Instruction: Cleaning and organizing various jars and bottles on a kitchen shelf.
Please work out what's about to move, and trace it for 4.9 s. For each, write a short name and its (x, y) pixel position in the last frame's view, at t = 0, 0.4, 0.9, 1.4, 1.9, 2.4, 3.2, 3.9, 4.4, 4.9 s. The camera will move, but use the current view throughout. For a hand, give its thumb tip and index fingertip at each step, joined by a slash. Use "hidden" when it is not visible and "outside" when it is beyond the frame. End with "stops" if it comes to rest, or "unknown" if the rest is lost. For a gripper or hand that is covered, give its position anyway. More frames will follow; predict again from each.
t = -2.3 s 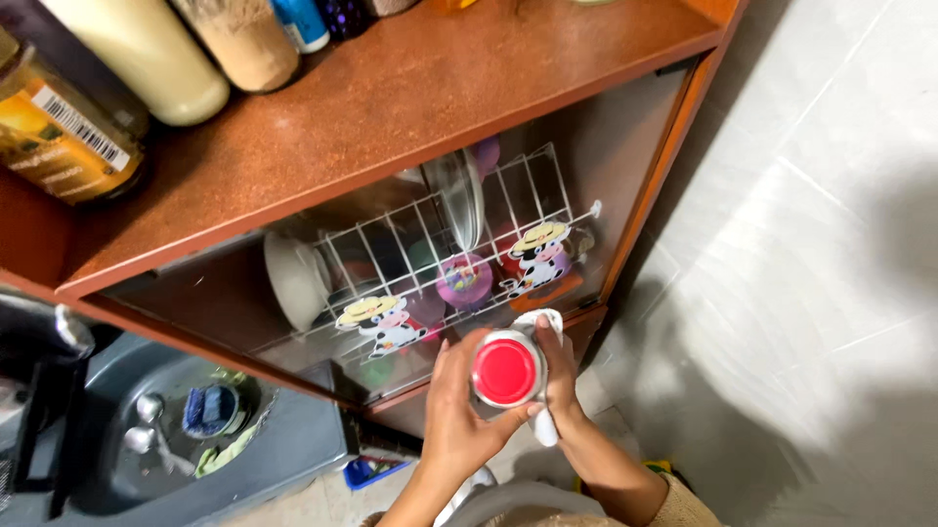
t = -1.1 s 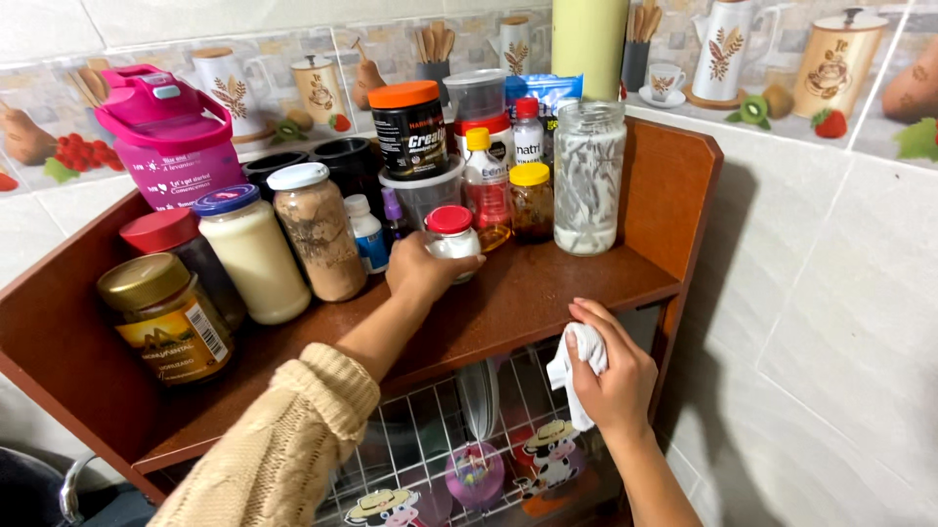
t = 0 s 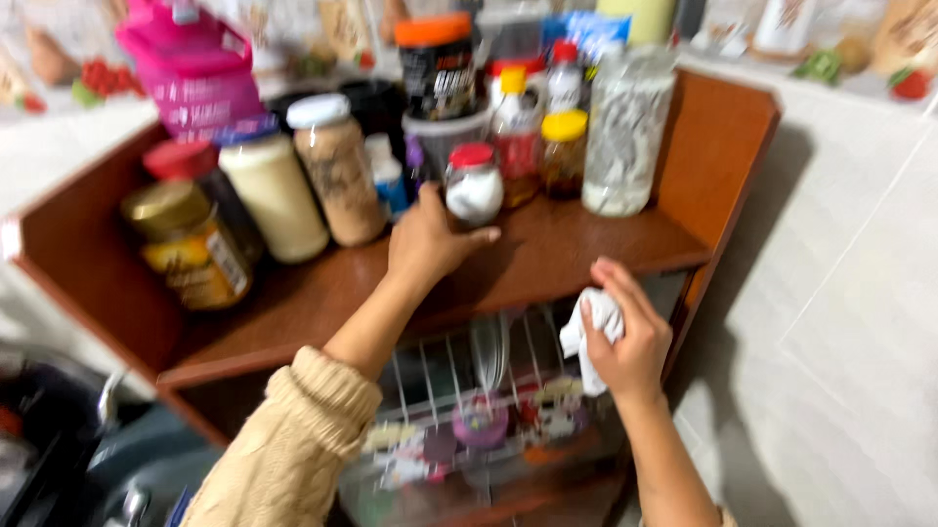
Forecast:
white cloth: (591, 332) (540, 421) outside outside outside outside outside outside outside outside
left hand: (493, 237)/(438, 193) (447, 515)/(435, 484) outside outside outside outside outside outside outside outside
right hand: (583, 299)/(594, 270) (540, 395)/(536, 369) outside outside outside outside outside outside outside outside

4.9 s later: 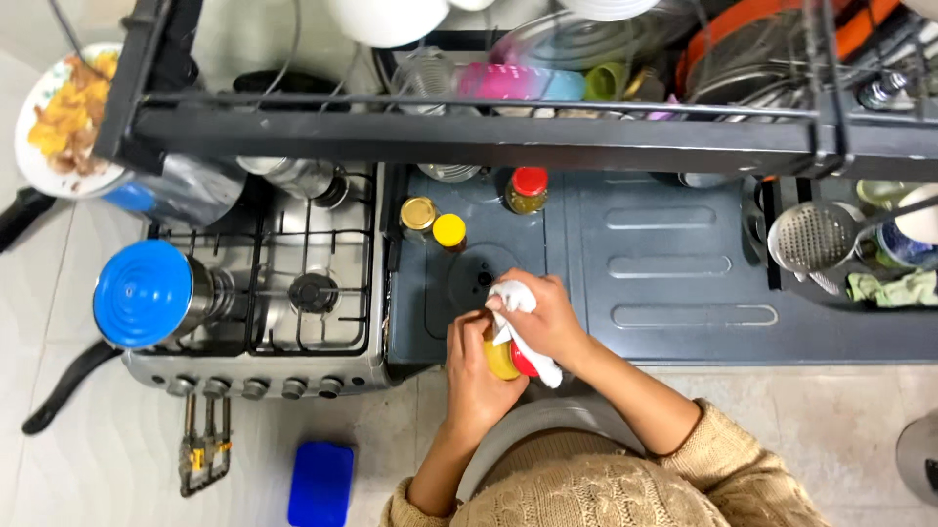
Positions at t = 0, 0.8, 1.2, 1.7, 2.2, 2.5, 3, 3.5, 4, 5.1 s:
white cloth: (520, 325) (645, 358) (743, 457) outside outside outside outside (735, 526) outside outside
red-lidded jar with yellow contents: (507, 357) (604, 370) (682, 435) outside outside outside outside outside outside outside
left hand: (520, 368)/(494, 324) (626, 417)/(561, 285) (688, 469)/(640, 355) outside/(717, 427) outside/(714, 433) outside/(762, 466) outside/(757, 454) outside/(835, 492) outside/(903, 525) outside
right hand: (486, 300)/(493, 295) (608, 416)/(619, 312) (682, 481)/(726, 392) outside/(756, 471) outside/(814, 486) outside outside/(826, 479) (827, 479)/(752, 436) outside/(878, 511) (860, 503)/(828, 466)

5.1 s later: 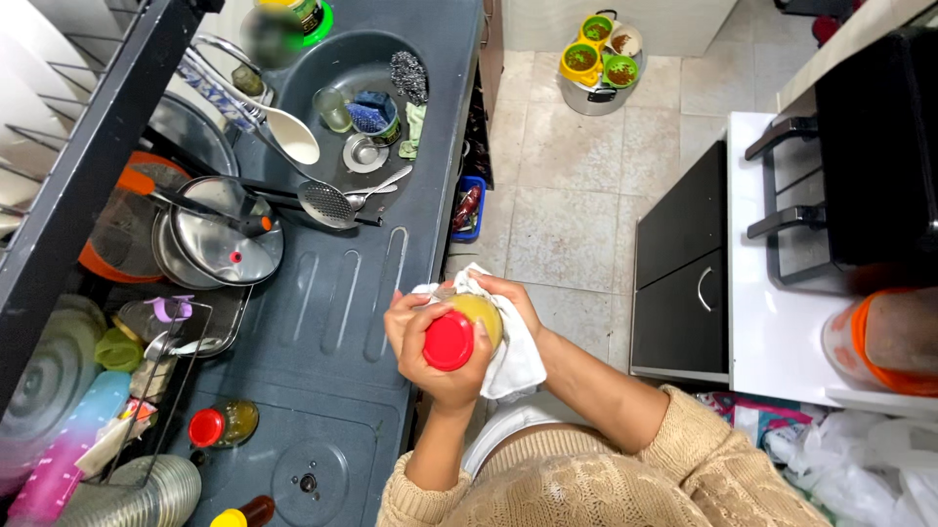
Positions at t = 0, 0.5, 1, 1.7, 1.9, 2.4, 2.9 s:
white cloth: (507, 348) (511, 368) (526, 295) (613, 167) (635, 154) (660, 59) outside
red-lidded jar with yellow contents: (462, 331) (475, 347) (491, 307) (596, 114) (629, 83) (648, 2) outside
left hand: (486, 317)/(452, 309) (501, 340)/(479, 341) (526, 302)/(501, 282) (607, 102)/(585, 93) (650, 79)/(628, 66) (675, 20)/outside outside
right hand: (464, 273)/(440, 284) (481, 288)/(463, 313) (537, 287)/(505, 279) (609, 99)/(572, 120) (629, 90)/(591, 113) outside/(625, 17) outside

